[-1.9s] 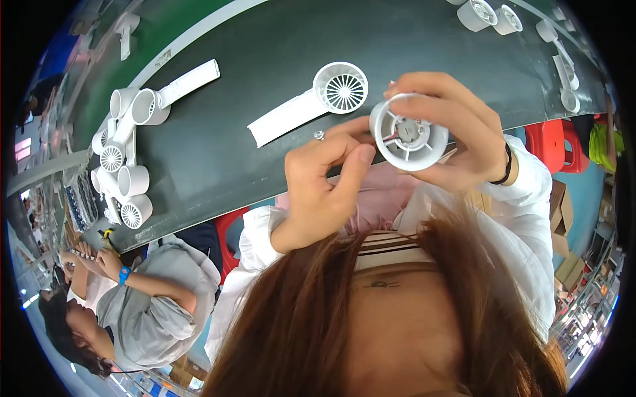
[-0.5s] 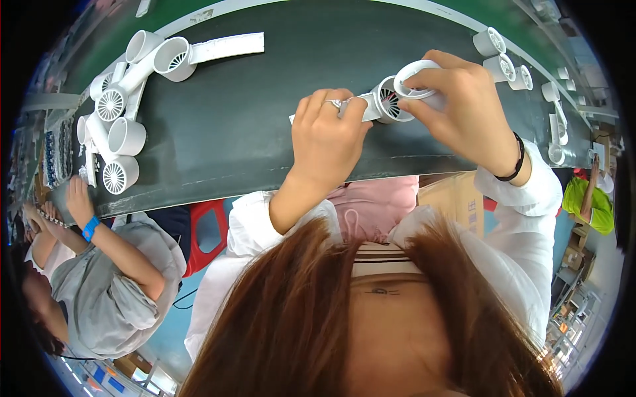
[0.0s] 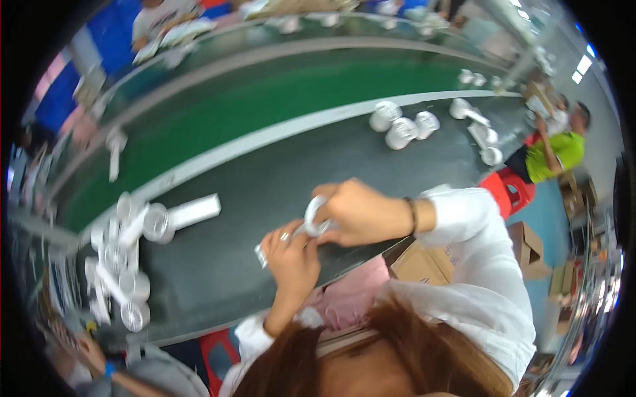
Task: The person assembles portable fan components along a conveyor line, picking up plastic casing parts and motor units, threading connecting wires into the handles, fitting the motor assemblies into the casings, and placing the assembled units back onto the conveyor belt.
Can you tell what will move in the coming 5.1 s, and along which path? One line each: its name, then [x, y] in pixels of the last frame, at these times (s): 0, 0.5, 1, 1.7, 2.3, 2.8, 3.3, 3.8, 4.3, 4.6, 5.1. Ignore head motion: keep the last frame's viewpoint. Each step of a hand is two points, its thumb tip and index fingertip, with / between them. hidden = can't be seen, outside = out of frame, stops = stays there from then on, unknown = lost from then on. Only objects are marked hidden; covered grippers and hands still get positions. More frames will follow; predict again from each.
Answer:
white fan casing with handle: [296, 236] [284, 240] [308, 236] [307, 238] [301, 239] [300, 242] [295, 241] [242, 158] [160, 116] [154, 123] [152, 133]
round white motor unit: [318, 215] [321, 216] [330, 211] [331, 218] [327, 222] [327, 224] [322, 224] [256, 141] [161, 101] [159, 109] [158, 121]
white fan casing with handle: [177, 217] [177, 217] [177, 217] [177, 217] [177, 217] [177, 217] [177, 217] [177, 217] [177, 217] [177, 217] [161, 214]
left hand: [313, 239]/[310, 234] [300, 236]/[295, 228] [307, 231]/[306, 230] [310, 233]/[306, 234] [297, 238]/[298, 231] [298, 240]/[295, 240] [285, 243]/[283, 239] [233, 168]/[228, 166] [159, 122]/[154, 121] [145, 134]/[148, 129] [143, 229]/[171, 214]
right hand: [327, 237]/[320, 223] [319, 243]/[322, 223] [328, 228]/[331, 215] [349, 239]/[353, 218] [341, 241]/[351, 220] [342, 242]/[350, 222] [337, 240]/[346, 222] [313, 175]/[311, 158] [391, 142]/[392, 130] [406, 130]/[411, 115] [399, 140]/[402, 128]

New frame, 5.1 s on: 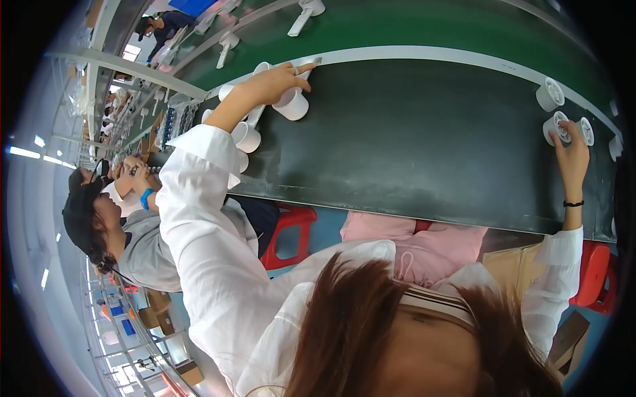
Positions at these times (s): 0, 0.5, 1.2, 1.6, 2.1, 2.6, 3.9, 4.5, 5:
white fan casing with handle: [297, 87] [397, 134] [406, 137] [407, 137] [407, 137] [407, 137] [422, 143] [424, 146] [426, 154]
round white motor unit: [558, 129] [482, 158] [493, 184] [457, 206] [467, 206] [469, 206] [468, 127] [470, 130] [451, 138]
left hand: [276, 97]/[308, 92] [397, 131]/[395, 130] [390, 124]/[394, 121] [422, 204]/[418, 204] [425, 198]/[421, 207] [430, 199]/[419, 207] [409, 157]/[412, 131] [413, 159]/[419, 135] [433, 160]/[430, 154]
right hand: [555, 135]/[562, 123] [502, 176]/[494, 162] [492, 199]/[488, 154] [454, 222]/[452, 177] [462, 222]/[470, 197] [466, 223]/[465, 200] [468, 153]/[462, 130] [472, 153]/[466, 137] [460, 160]/[449, 144]

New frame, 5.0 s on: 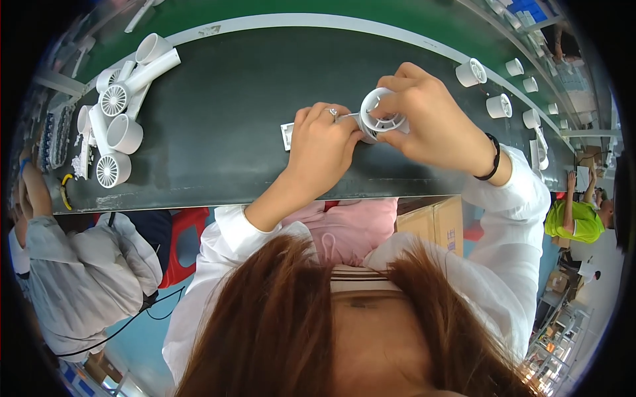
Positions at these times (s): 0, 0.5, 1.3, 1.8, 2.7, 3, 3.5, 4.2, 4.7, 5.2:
white fan casing with handle: [348, 129] [344, 128] [343, 127] [345, 129] outside outside outside stops
round white motor unit: [383, 111] [380, 101] [380, 107] [378, 120] outside outside outside stops
white fan casing with handle: [144, 57] [144, 57] [144, 57] [144, 57] [144, 57] [144, 57] [148, 51] [325, 62] [368, 122] [350, 134]
round white motor unit: [471, 72] [471, 72] [471, 72] [471, 72] [471, 72] [471, 72] [471, 72] [454, 64] [442, 64] [434, 94]
left hand: [357, 135]/[354, 128] [347, 125]/[347, 121] [345, 123]/[344, 120] [337, 122]/[335, 120] [244, 25]/[238, 30] outside [168, 50]/[159, 34] [196, 19]/[251, 21] [344, 146]/[356, 121] [343, 117]/[347, 111]
right hand: [393, 134]/[382, 118] [380, 131]/[391, 114] [385, 141]/[398, 121] [379, 151]/[394, 133] [398, 112]/[391, 92] [454, 121]/[456, 104] [479, 83]/[489, 71] [445, 61]/[455, 56] [429, 64]/[442, 54] [427, 103]/[431, 80]

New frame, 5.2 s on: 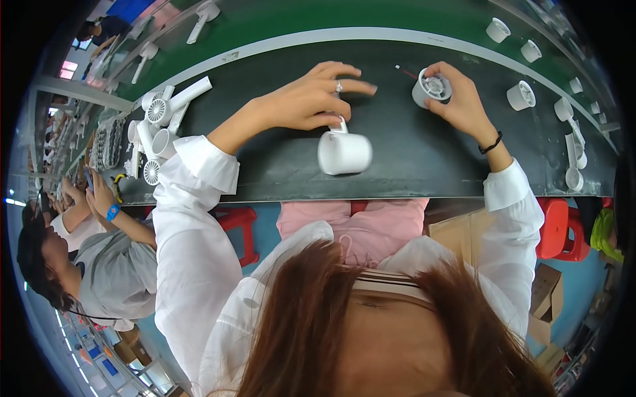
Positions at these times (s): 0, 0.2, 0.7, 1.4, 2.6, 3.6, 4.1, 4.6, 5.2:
white fan casing with handle: [341, 137] [362, 130] [363, 122] [363, 122] [364, 122] [364, 130] [354, 136] [351, 137] [328, 112]
round white motor unit: [431, 88] [443, 97] [427, 130] [408, 133] [430, 132] [389, 119] [382, 112] [386, 124] [355, 104]
left hand: [340, 122]/[345, 116] [355, 123]/[345, 120] [370, 128]/[376, 113] [360, 133]/[377, 148] [362, 136]/[353, 122] [372, 139]/[370, 131] [363, 132]/[363, 127] [361, 134]/[356, 133] [309, 109]/[305, 109]
right hand: [431, 99]/[430, 75] [441, 116]/[438, 88] [435, 153]/[422, 112] [406, 164]/[411, 126] [423, 159]/[422, 134] [407, 144]/[390, 126] [389, 135]/[390, 112] [396, 149]/[394, 128] [391, 147]/[385, 123]

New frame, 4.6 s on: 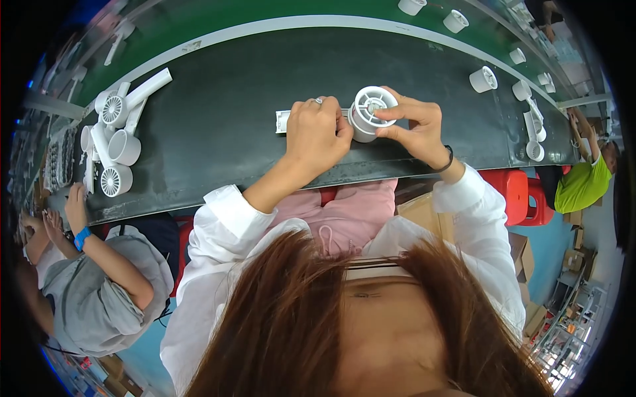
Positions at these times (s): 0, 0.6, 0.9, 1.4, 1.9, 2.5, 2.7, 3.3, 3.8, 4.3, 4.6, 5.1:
white fan casing with handle: [340, 121] [318, 96] outside outside stops
round white motor unit: [375, 108] [346, 87] outside outside stops
white fan casing with handle: [132, 99] [132, 99] [132, 99] [133, 97] [162, 72] [291, 108] [285, 112] [292, 111] stops
round white motor unit: [411, 4] [411, 4] [411, 4] [411, 4] outside [424, 76] [415, 83] [404, 124] [409, 147] [395, 140] [389, 135] [378, 140]
left hand: [340, 120]/[336, 119] [282, 97]/[277, 97] [220, 3]/[207, 9] [182, 86]/[184, 55] [166, 62]/[181, 44] [249, 105]/[253, 101] [246, 113]/[248, 114] [253, 112]/[251, 101] [343, 150]/[335, 164] [331, 149]/[325, 167] [332, 147]/[326, 162] [333, 156]/[324, 172]
right hand: [377, 133]/[375, 112] [370, 132]/[365, 108] [378, 121]/[373, 94] [404, 14]/[426, 3] [354, 5]/outside [401, 94]/[404, 59] [398, 98]/[404, 64] [383, 137]/[374, 99] [393, 170]/[397, 127] [388, 176]/[388, 145] [382, 163]/[384, 137] [386, 168]/[379, 142]

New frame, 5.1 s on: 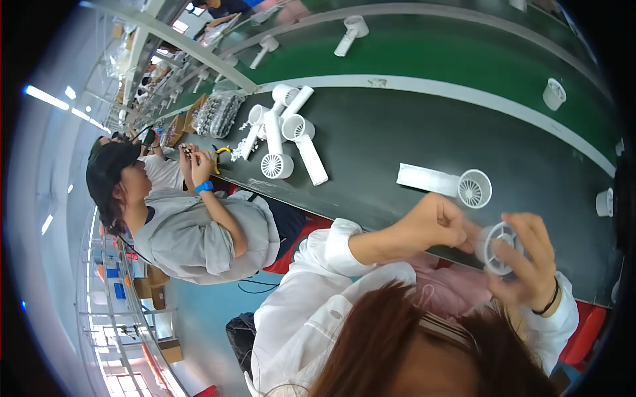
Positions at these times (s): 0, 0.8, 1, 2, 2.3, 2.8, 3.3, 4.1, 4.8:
white fan casing with handle: [447, 184] [449, 181] [452, 184] [450, 192] [452, 193] [450, 188] [449, 188] [384, 41] [380, 31]
round white motor unit: [500, 248] [509, 195] [501, 195] [475, 174] [475, 172] [479, 182] [473, 191] [388, 29] [382, 20]
left hand: [466, 239]/[454, 248] [428, 191]/[433, 157] [430, 193]/[440, 167] [454, 191]/[454, 189] [455, 189]/[457, 185] [453, 186]/[453, 184] [440, 181]/[438, 178] [384, 52]/[373, 45] [324, 153]/[322, 122]
right hand: [498, 266]/[502, 245] [504, 211]/[507, 195] [502, 216]/[499, 198] [480, 199]/[482, 182] [475, 193]/[482, 177] [475, 201]/[483, 188] [474, 212]/[477, 201] [478, 170]/[474, 152] [469, 64]/[484, 55]

